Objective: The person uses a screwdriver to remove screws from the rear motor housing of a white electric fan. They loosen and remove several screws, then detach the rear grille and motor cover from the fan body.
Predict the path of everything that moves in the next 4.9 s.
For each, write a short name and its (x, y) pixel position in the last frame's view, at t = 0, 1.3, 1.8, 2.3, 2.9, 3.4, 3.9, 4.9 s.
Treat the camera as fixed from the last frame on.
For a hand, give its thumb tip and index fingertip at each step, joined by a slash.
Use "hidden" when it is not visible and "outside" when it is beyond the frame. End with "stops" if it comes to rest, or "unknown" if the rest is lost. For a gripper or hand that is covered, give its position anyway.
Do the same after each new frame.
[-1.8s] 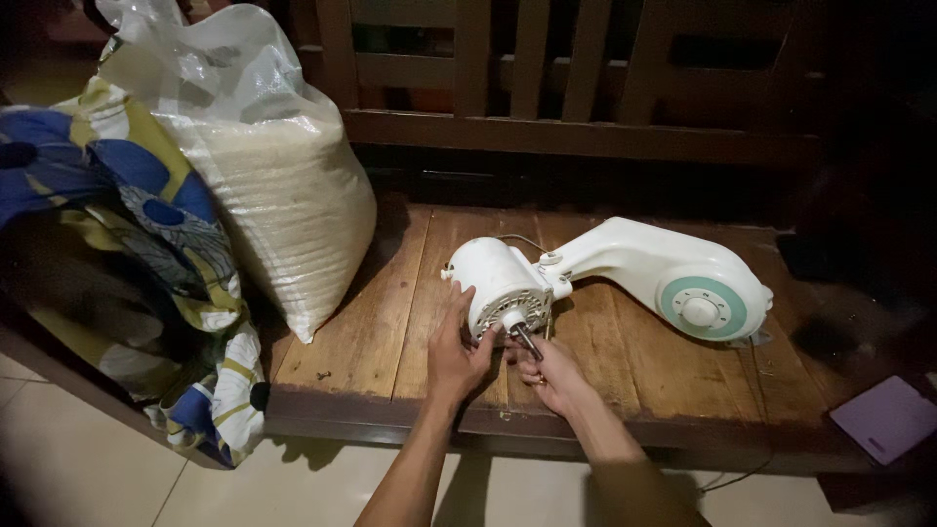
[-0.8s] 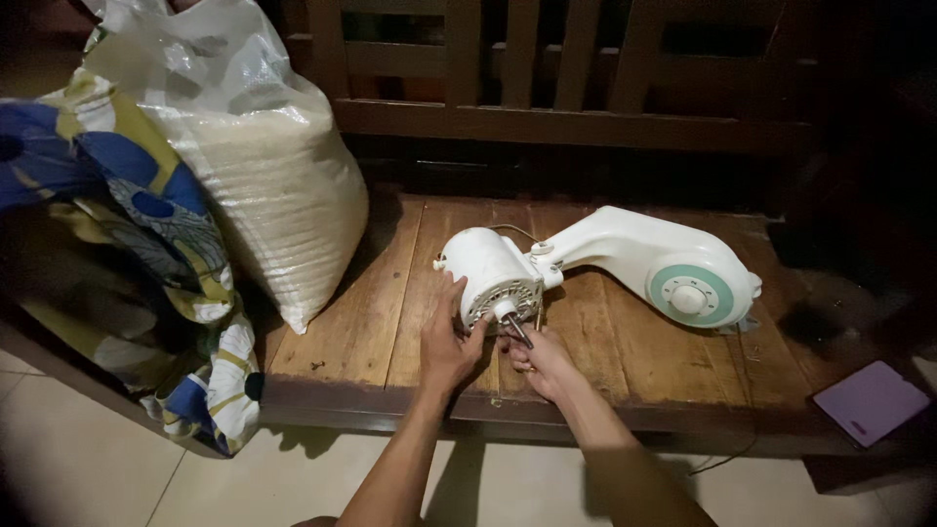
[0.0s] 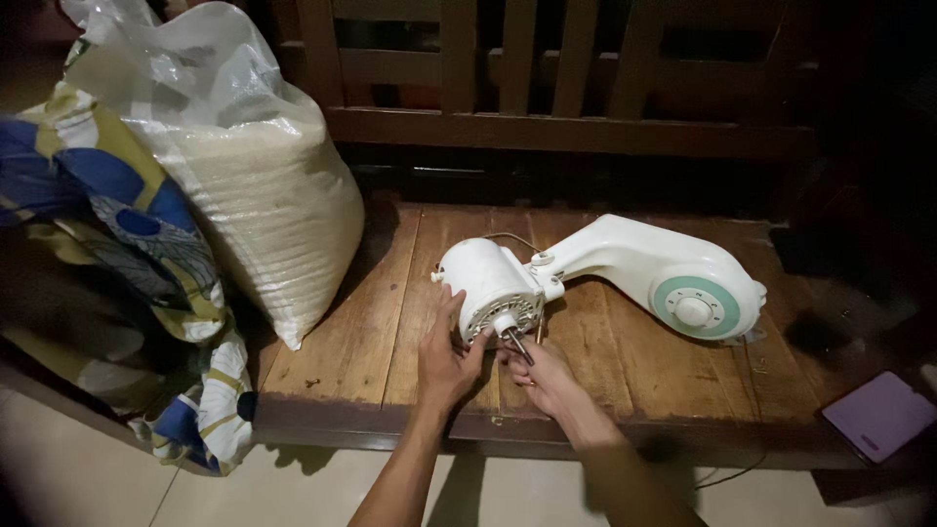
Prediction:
thin screwdriver: (539, 334) (525, 358) (579, 312) (569, 261) (419, 266) (334, 341) (335, 353) (447, 326)
small metal screw: hidden hidden hidden (525, 288) (337, 317) (251, 378) (259, 384) (290, 390)
left hand: (485, 335)/(460, 293) (481, 336)/(487, 297) (494, 331)/(492, 295) (508, 290)/(521, 264) (370, 298)/(380, 276) (286, 368)/(291, 355) (292, 379)/(297, 367) (376, 351)/(372, 333)
right hand: (518, 339)/(506, 346) (514, 343)/(506, 352) (558, 314)/(553, 320) (547, 268)/(532, 296) (398, 283)/(387, 292) (318, 363)/(331, 359) (323, 370)/(332, 362) (434, 332)/(439, 336)

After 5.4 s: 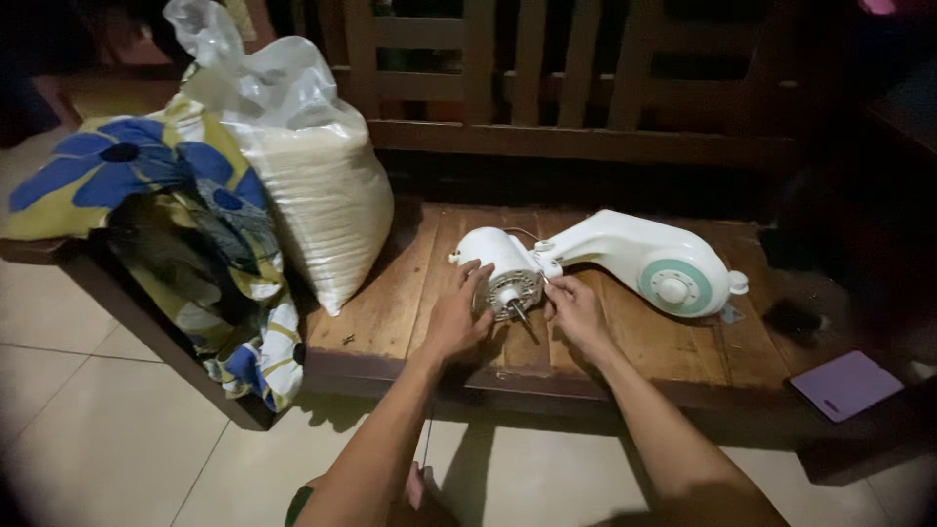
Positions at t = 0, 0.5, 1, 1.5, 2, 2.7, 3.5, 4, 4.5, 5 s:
thin screwdriver: (550, 290) (541, 302) (524, 305) (502, 329) stops
left hand: (489, 313)/(489, 267) (467, 309)/(471, 268) (468, 311)/(466, 271) (464, 310)/(467, 268) (472, 302)/(480, 256) (476, 314)/(486, 259) (478, 321)/(486, 260) stops
right hand: (549, 288)/(544, 288) (540, 306)/(536, 303) (528, 309)/(526, 301) (500, 331)/(506, 333) (507, 330)/(507, 323) (505, 325)/(505, 321) (505, 326)/(506, 323) (505, 327)/(511, 324) (500, 329)/(509, 327) (503, 321)/(498, 340)

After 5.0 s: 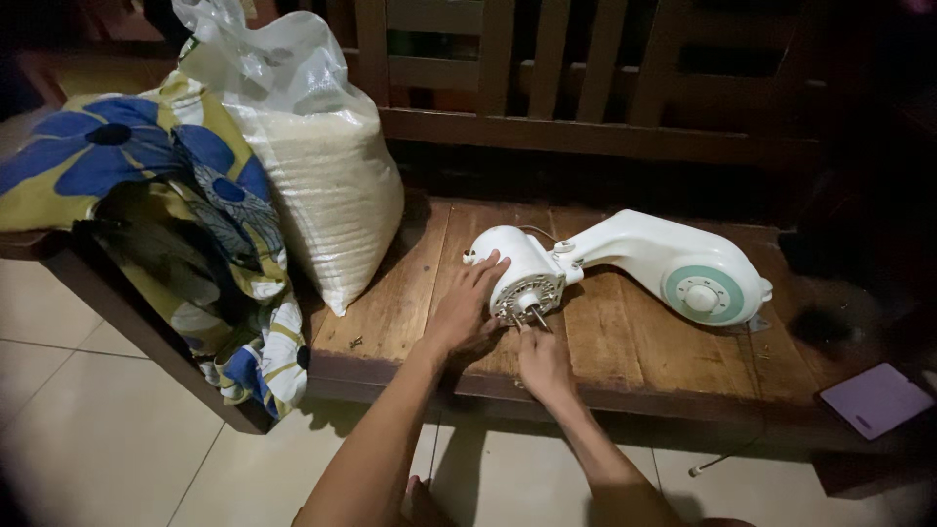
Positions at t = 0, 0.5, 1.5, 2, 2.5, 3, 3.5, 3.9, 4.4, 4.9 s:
left hand: (499, 327)/(507, 261) (498, 327)/(508, 261) (496, 327)/(506, 261) (496, 326)/(506, 262) (499, 325)/(506, 262) (498, 323)/(506, 258) (485, 292)/(487, 274) (486, 301)/(486, 306) (484, 314)/(483, 317) (497, 321)/(514, 305)

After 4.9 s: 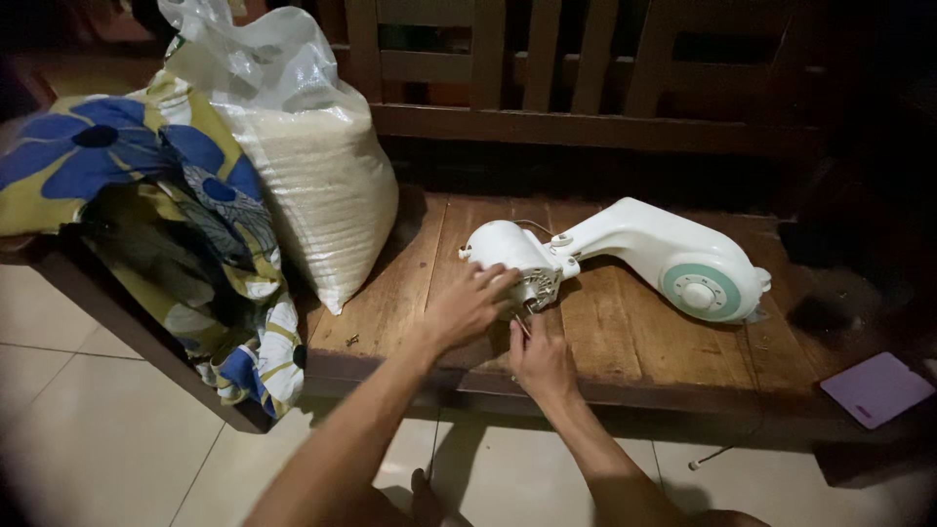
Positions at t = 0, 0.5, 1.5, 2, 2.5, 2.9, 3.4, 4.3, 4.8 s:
left hand: (492, 314)/(510, 298) (496, 307)/(494, 303) (503, 313)/(510, 297) (491, 315)/(495, 302) (498, 324)/(494, 295) (484, 321)/(499, 300) (490, 314)/(488, 303) (493, 312)/(486, 305) (496, 316)/(494, 306)

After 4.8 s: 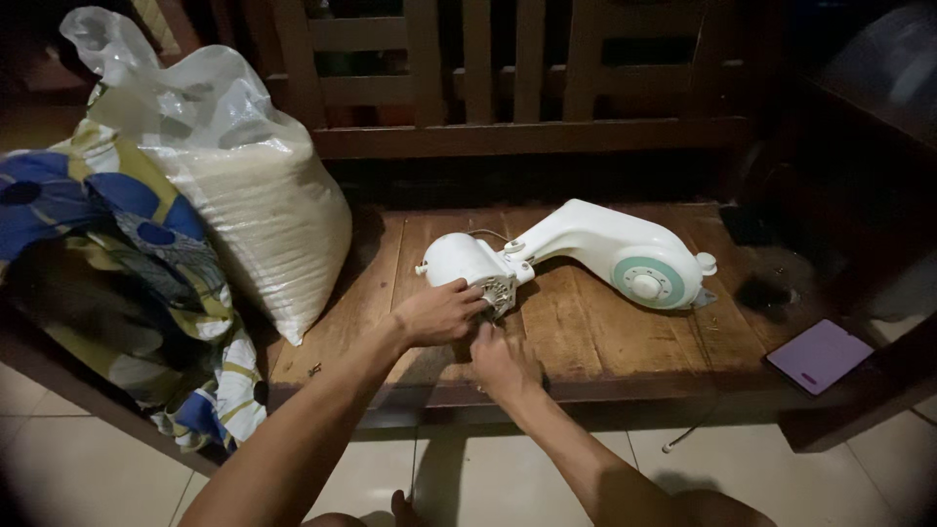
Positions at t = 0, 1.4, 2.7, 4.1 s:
thin screwdriver: hidden hidden (491, 331) (517, 316)
right hand: (478, 343)/(489, 338) (479, 334)/(488, 332) (486, 335)/(498, 326) (523, 321)/(530, 345)

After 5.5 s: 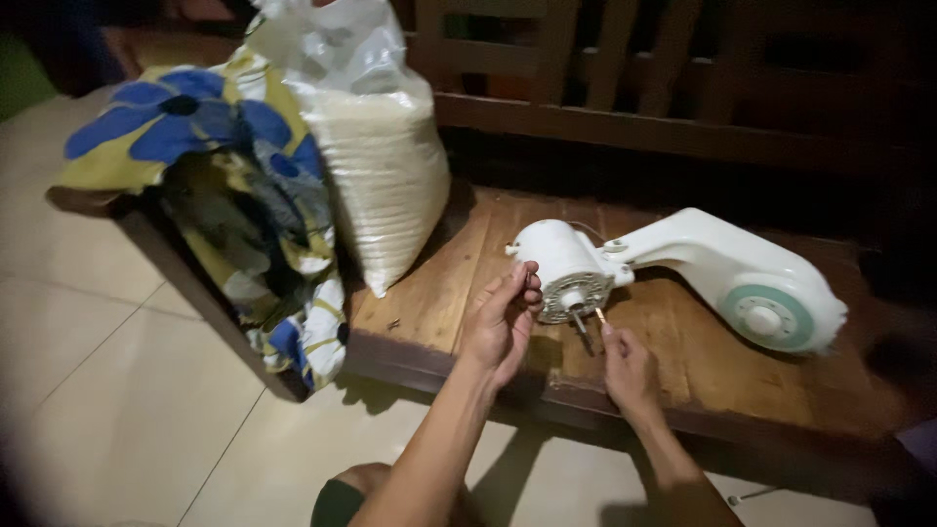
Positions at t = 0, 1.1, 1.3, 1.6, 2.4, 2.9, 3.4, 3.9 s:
thin screwdriver: (603, 322) (617, 323) (615, 321) (615, 324) (624, 331) (620, 320) (609, 319) (617, 318)
small metal screw: (527, 274) (386, 322) (385, 319) (391, 326) stops
left hand: (515, 270)/(531, 270) (375, 321)/(374, 308) (373, 319)/(371, 305) (373, 311)/(369, 300) (618, 329)/(616, 302) (604, 332)/(603, 315) (560, 307)/(541, 268) (548, 308)/(530, 289)
right hand: (607, 331)/(606, 345) (623, 333)/(620, 349) (621, 333)/(625, 363) (620, 333)/(617, 347) (629, 336)/(617, 346) (624, 332)/(616, 338) (612, 333)/(610, 334) (618, 329)/(618, 332)

